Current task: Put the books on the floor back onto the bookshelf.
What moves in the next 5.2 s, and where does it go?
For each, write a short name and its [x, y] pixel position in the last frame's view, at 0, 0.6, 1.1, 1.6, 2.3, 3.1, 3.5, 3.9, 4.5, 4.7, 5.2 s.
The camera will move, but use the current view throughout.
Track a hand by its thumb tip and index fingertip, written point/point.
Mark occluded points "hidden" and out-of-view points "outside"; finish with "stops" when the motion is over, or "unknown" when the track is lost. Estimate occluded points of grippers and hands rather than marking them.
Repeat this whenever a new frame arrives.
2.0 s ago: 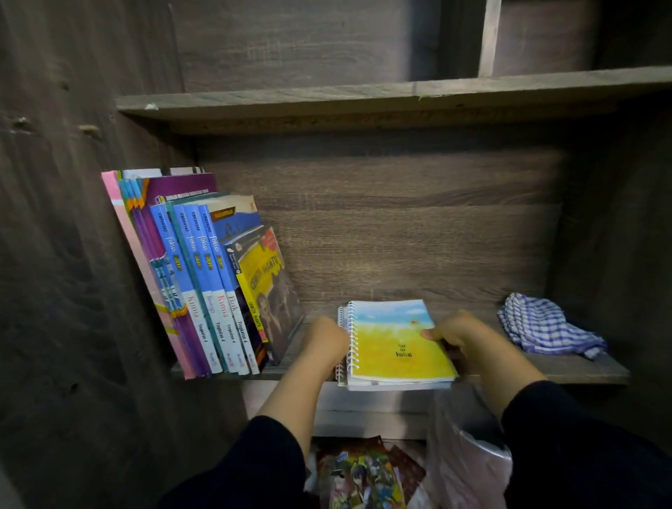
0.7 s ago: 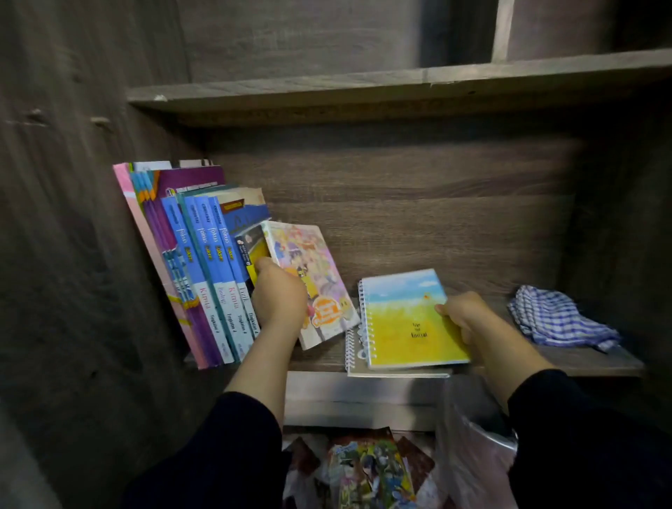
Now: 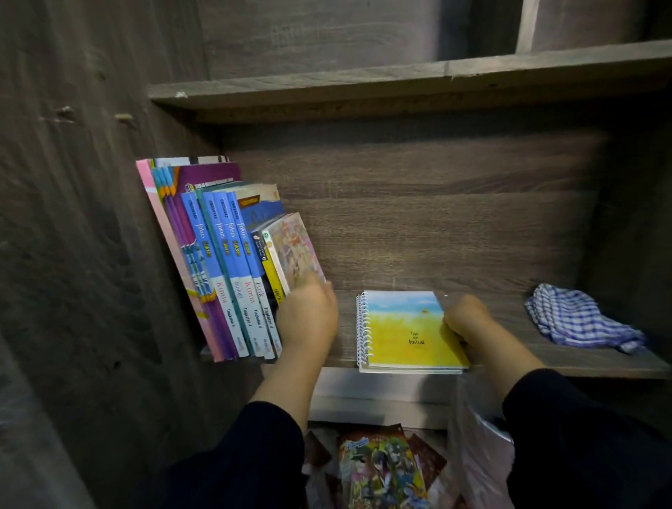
pastel illustrated paperback: [295, 262] [278, 276] stops
yellow and blue spiral notebooks: [410, 331] [404, 324] [309, 269] [311, 279] [320, 289] [301, 269] [302, 269] [304, 267] [300, 274] stops
left hand: [322, 278]/[309, 284] [376, 324]/[369, 323] [307, 299]/[295, 298] [315, 292]/[288, 302] [314, 320]/[305, 323] [324, 332]/[320, 314] [336, 333]/[326, 323] [332, 336]/[331, 327] [345, 445]/[342, 435] [349, 467]/[343, 463] [370, 486]/[355, 486]
right hand: [450, 317]/[447, 319] [445, 327]/[443, 325] [422, 322]/[419, 321] [419, 325]/[421, 323] [413, 325]/[412, 326] [409, 322]/[414, 324] [411, 323]/[412, 324] [413, 330]/[414, 335] [415, 474]/[417, 476] [416, 496]/[420, 489] [402, 482]/[420, 487]

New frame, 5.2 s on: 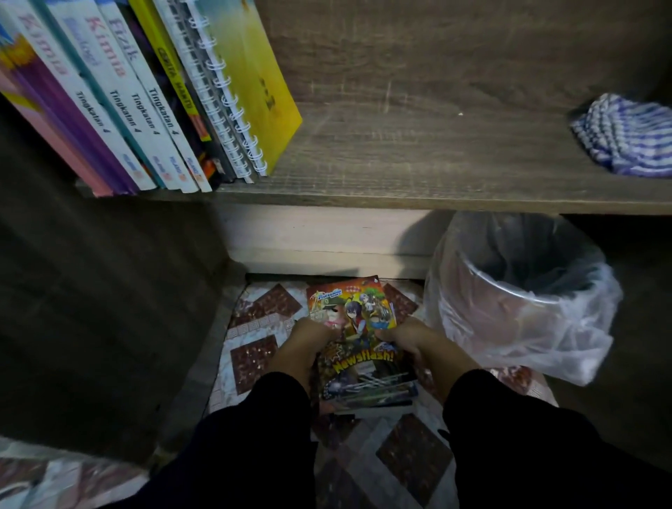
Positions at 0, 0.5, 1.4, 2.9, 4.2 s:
red Newsflash comic books: [357, 336] [374, 326] [431, 344] [522, 30] outside
left hand: [342, 333]/[326, 333] [353, 319]/[337, 305] [352, 311]/[343, 259] [388, 127]/[373, 119] [272, 103]/[206, 25]
right hand: [376, 329]/[393, 331] [385, 325]/[393, 333] [446, 333]/[428, 281] [510, 146]/[507, 150] [480, 151]/[485, 150]

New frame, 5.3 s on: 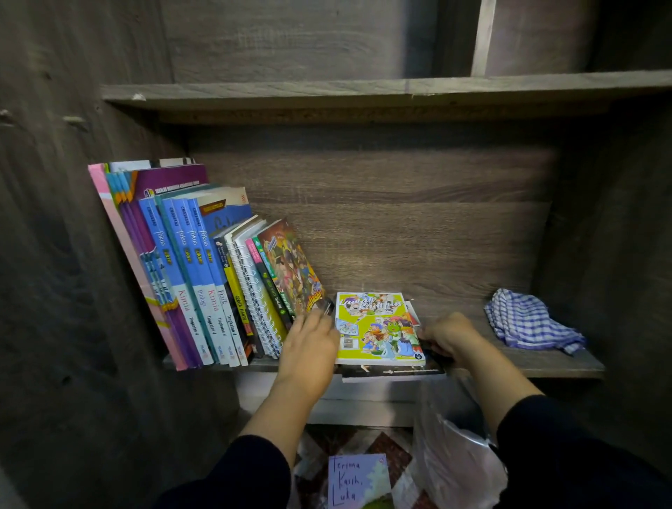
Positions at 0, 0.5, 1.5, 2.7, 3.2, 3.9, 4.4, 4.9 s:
red Newsflash comic books: [291, 273] [283, 270] [269, 284] stops
lime green cartoon comic books: [378, 330] [377, 330] [386, 325] [302, 279] [290, 268] [292, 275] stops
purple and green novel: [360, 491] [360, 491] [360, 491] [360, 491] [360, 491] [360, 491] [360, 491] outside
left hand: [325, 340]/[334, 316] [308, 344]/[301, 322] [358, 343]/[361, 332] [288, 298]/[278, 302] [313, 330]/[319, 313] [327, 378]/[326, 374] [324, 458]/[321, 454] [351, 501]/[347, 505]
right hand: [417, 338]/[427, 339] [419, 339]/[429, 340] [404, 329]/[410, 331] [389, 336]/[387, 326] [384, 336]/[380, 329] [368, 372]/[357, 370] [383, 486]/[383, 487] [362, 508]/outside

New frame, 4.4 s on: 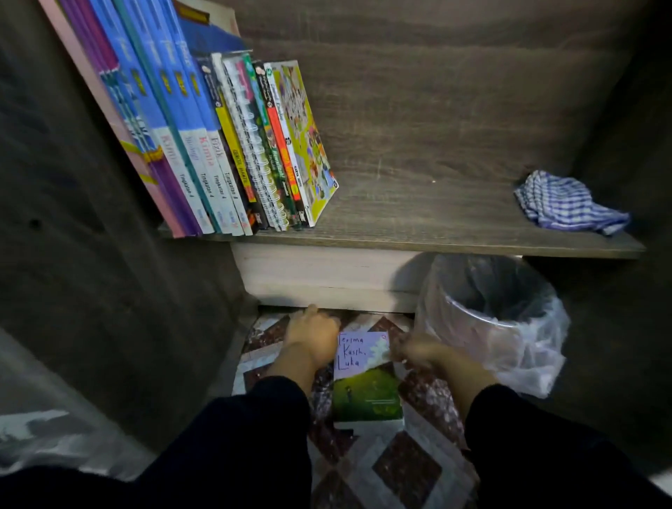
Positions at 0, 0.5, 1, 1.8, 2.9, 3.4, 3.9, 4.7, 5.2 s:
purple and green novel: [366, 378] [364, 378] [366, 375] [381, 345] [422, 167] [363, 127] [334, 131] [308, 140] [308, 140]
dark blue Oxford dictionary: hidden hidden hidden [397, 419] [435, 235] [421, 206] [421, 206] [422, 203] [407, 155]
left hand: [334, 330]/[330, 327] [354, 367]/[349, 371] [358, 371]/[362, 371] [370, 337]/[378, 342] [398, 163]/[397, 176] [367, 142]/[338, 140] [346, 183]/[310, 170] [397, 210]/[387, 225] [404, 188]/[387, 192]
right hand: [389, 353]/[390, 353] [365, 372]/[368, 375] [368, 370]/[371, 377] [386, 331]/[381, 342] [462, 144]/[432, 162] [478, 153]/[435, 184] [468, 155]/[434, 187] [459, 162]/[441, 187] [469, 158]/[450, 174]

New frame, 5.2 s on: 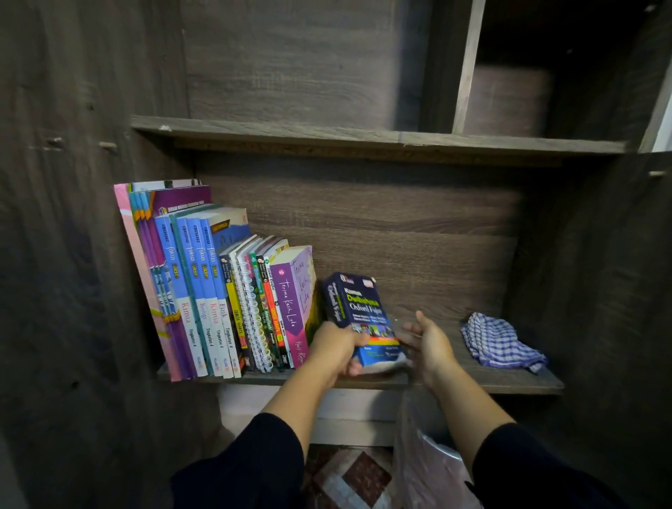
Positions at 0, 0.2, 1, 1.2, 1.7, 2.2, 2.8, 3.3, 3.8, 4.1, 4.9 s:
dark blue Oxford dictionary: [363, 321] [323, 306] [317, 313] [318, 313] [320, 314] [333, 308] stops
blue and white checkered cloth: [500, 343] [500, 343] [500, 343] [500, 343] [500, 343] [489, 337] [459, 325] [397, 329] [414, 326] [407, 307] [422, 342]
left hand: [366, 338]/[354, 339] [339, 334]/[314, 327] [331, 348]/[315, 355] [333, 349]/[317, 360] [322, 357]/[313, 367] [403, 348]/[400, 359] [402, 325]/[402, 336] [398, 327]/[407, 317] [397, 317]/[399, 316] [382, 290]/[376, 273] [409, 322]/[385, 294]
right hand: [414, 314]/[400, 326] [368, 329]/[364, 333] [334, 343]/[326, 330] [333, 342]/[324, 329] [348, 343]/[336, 339] [494, 337]/[492, 325] [464, 330]/[469, 321] [413, 300]/[411, 296] [436, 277]/[433, 291] [440, 271]/[434, 278] [452, 269]/[444, 283]

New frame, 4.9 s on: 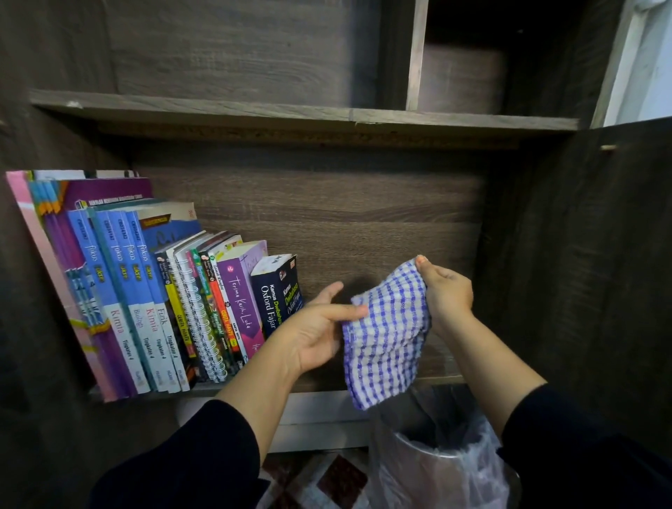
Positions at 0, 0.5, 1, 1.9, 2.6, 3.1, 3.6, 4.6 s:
blue and white checkered cloth: [386, 336] [367, 313] [377, 305] [360, 303] [364, 311] [377, 302] [342, 154] [328, 80]
left hand: [370, 315]/[348, 287] [351, 291]/[334, 251] [360, 308]/[363, 323] [331, 295]/[331, 301] [328, 304]/[320, 302] [342, 288]/[313, 281] [288, 166]/[309, 152] [300, 95]/[307, 95]
right hand: [415, 257]/[408, 272] [396, 286]/[382, 334] [388, 284]/[381, 279] [392, 289]/[386, 292] [381, 298]/[373, 297] [402, 269]/[399, 280] [384, 183]/[372, 171] [363, 93]/[355, 99]

